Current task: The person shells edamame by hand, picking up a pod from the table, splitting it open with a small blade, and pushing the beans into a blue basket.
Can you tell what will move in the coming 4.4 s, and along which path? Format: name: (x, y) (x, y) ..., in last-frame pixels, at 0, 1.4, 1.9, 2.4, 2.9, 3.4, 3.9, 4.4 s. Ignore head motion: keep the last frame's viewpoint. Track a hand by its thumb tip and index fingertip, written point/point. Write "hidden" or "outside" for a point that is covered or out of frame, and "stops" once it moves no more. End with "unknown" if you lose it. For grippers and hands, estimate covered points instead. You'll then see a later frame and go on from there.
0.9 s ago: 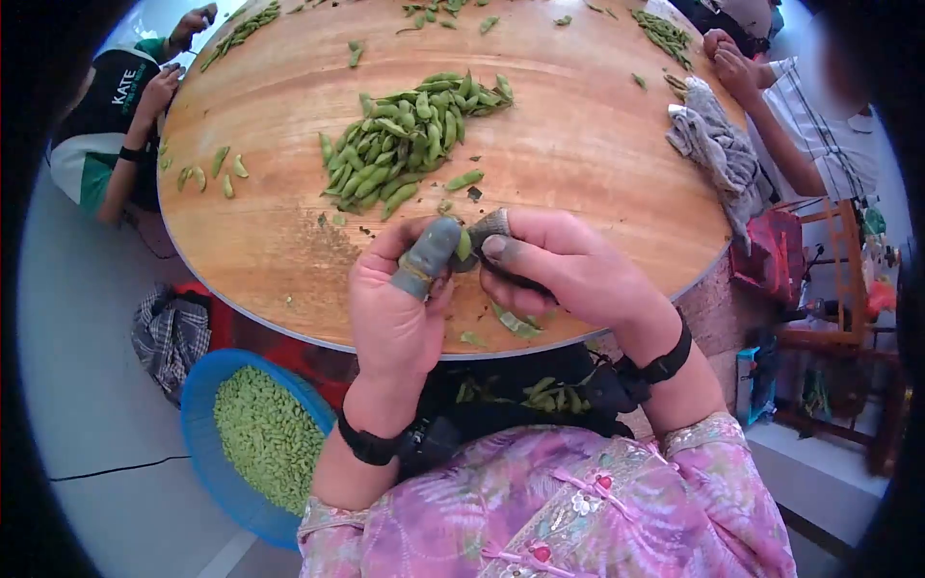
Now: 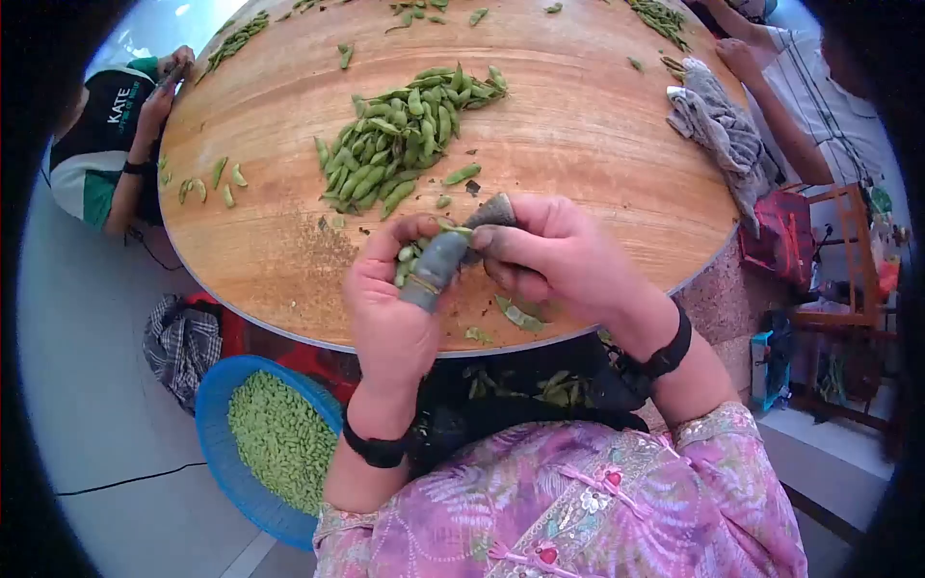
small black-handled blade: (499, 257) (496, 287) (517, 277) (488, 248) (403, 197) (486, 169) (525, 286) (489, 302)
green edamame pod: (462, 173) (444, 273) (441, 244) (440, 262) hidden hidden hidden hidden
green edamame pod: (397, 197) (397, 197) (397, 197) (397, 197) (392, 206) (469, 182) (467, 260) (466, 301)
handful of shelled beans: (409, 262) hidden (402, 269) (393, 300) hidden hidden hidden hidden
left hand: (454, 247)/(437, 229) (410, 257)/(424, 252) (442, 252)/(432, 219) (434, 295)/(426, 248) (228, 418)/(211, 405) (441, 230)/(431, 193) (451, 241)/(449, 222) (471, 303)/(470, 280)
right hand: (483, 243)/(479, 261) (469, 258)/(473, 289) (479, 237)/(475, 266) (474, 284)/(475, 274) (434, 203)/(421, 190) (489, 178)/(490, 165) (499, 257)/(496, 286) (486, 297)/(486, 318)

